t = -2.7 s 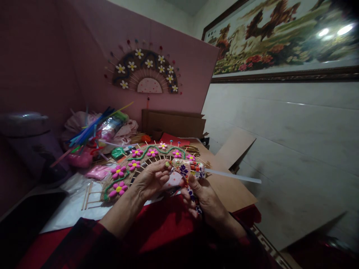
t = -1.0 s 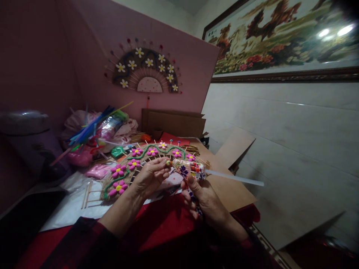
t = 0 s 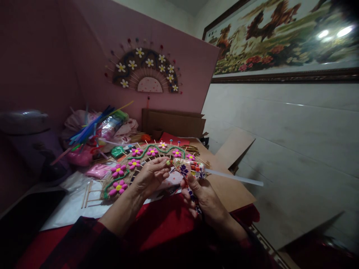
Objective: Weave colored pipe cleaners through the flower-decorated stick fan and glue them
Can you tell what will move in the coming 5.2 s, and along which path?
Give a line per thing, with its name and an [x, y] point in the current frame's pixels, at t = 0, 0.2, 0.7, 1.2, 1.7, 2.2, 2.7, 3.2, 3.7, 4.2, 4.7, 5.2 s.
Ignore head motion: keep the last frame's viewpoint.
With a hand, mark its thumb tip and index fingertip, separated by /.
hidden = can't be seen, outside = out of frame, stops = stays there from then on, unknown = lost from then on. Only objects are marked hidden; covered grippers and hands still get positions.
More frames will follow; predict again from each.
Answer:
flower-patterned hot glue gun: [188, 172] [189, 173] [189, 171] [187, 172] [187, 172] [189, 170] [190, 170] [219, 164] [219, 168] [217, 171] [219, 172] [221, 173]
small yellow-green bead: [168, 163] [168, 162] [168, 163] [168, 164] [168, 164] [170, 165] [170, 166] [170, 166] [170, 165] [169, 165] [154, 153] [144, 148]
left hand: [169, 163]/[169, 159] [169, 163]/[168, 159] [169, 163]/[169, 160] [170, 164]/[170, 160] [170, 164]/[171, 160] [171, 166]/[170, 162] [171, 166]/[171, 162] [171, 166]/[170, 162] [170, 165]/[170, 162] [170, 165]/[170, 162] [154, 153]/[153, 151] [144, 149]/[144, 145]
right hand: [189, 174]/[183, 185] [190, 174]/[183, 185] [188, 174]/[183, 184] [187, 174]/[182, 184] [188, 174]/[183, 183] [191, 172]/[182, 181] [191, 172]/[186, 184] [220, 163]/[211, 167] [221, 175]/[219, 169] [222, 177]/[216, 169] [242, 175]/[213, 163] [175, 150]/[170, 150]

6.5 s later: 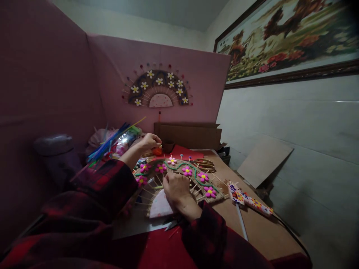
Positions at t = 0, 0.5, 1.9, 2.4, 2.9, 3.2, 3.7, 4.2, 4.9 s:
left hand: [163, 146]/[162, 144] [163, 153]/[165, 151] [166, 154]/[167, 152] [168, 154]/[167, 152] [169, 154]/[167, 152] [169, 154]/[167, 152] [164, 151]/[166, 150] [165, 153]/[166, 152] [165, 154]/[167, 153]

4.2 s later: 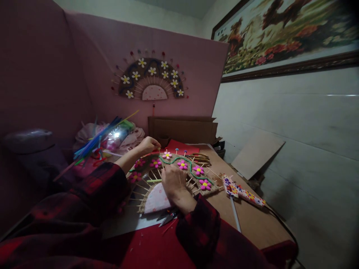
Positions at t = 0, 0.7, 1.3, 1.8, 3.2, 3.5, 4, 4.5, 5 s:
left hand: [159, 149]/[161, 148] [159, 150]/[161, 148] [160, 149]/[161, 148] [160, 149]/[161, 148] [159, 150]/[160, 148] [158, 150]/[160, 149] [157, 150]/[160, 148] [157, 148]/[159, 145] [146, 135]/[147, 134]

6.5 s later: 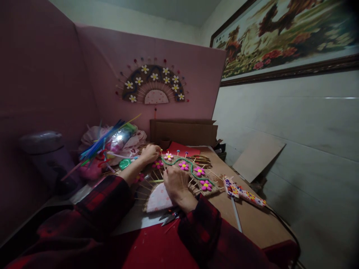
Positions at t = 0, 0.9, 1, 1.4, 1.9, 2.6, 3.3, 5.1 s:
left hand: [158, 153]/[162, 153] [158, 151]/[162, 152] [157, 152]/[162, 152] [157, 151]/[161, 150] [156, 152]/[162, 152] [155, 153]/[161, 152] [156, 152]/[161, 151] [156, 147]/[158, 145]

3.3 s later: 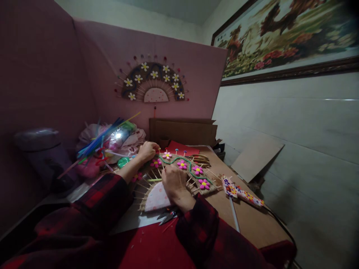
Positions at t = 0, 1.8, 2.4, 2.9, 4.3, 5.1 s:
left hand: [155, 151]/[160, 149] [155, 146]/[157, 143] [164, 146]/[163, 145] [166, 149]/[165, 150] [187, 196]/[180, 209] [150, 172]/[150, 178]

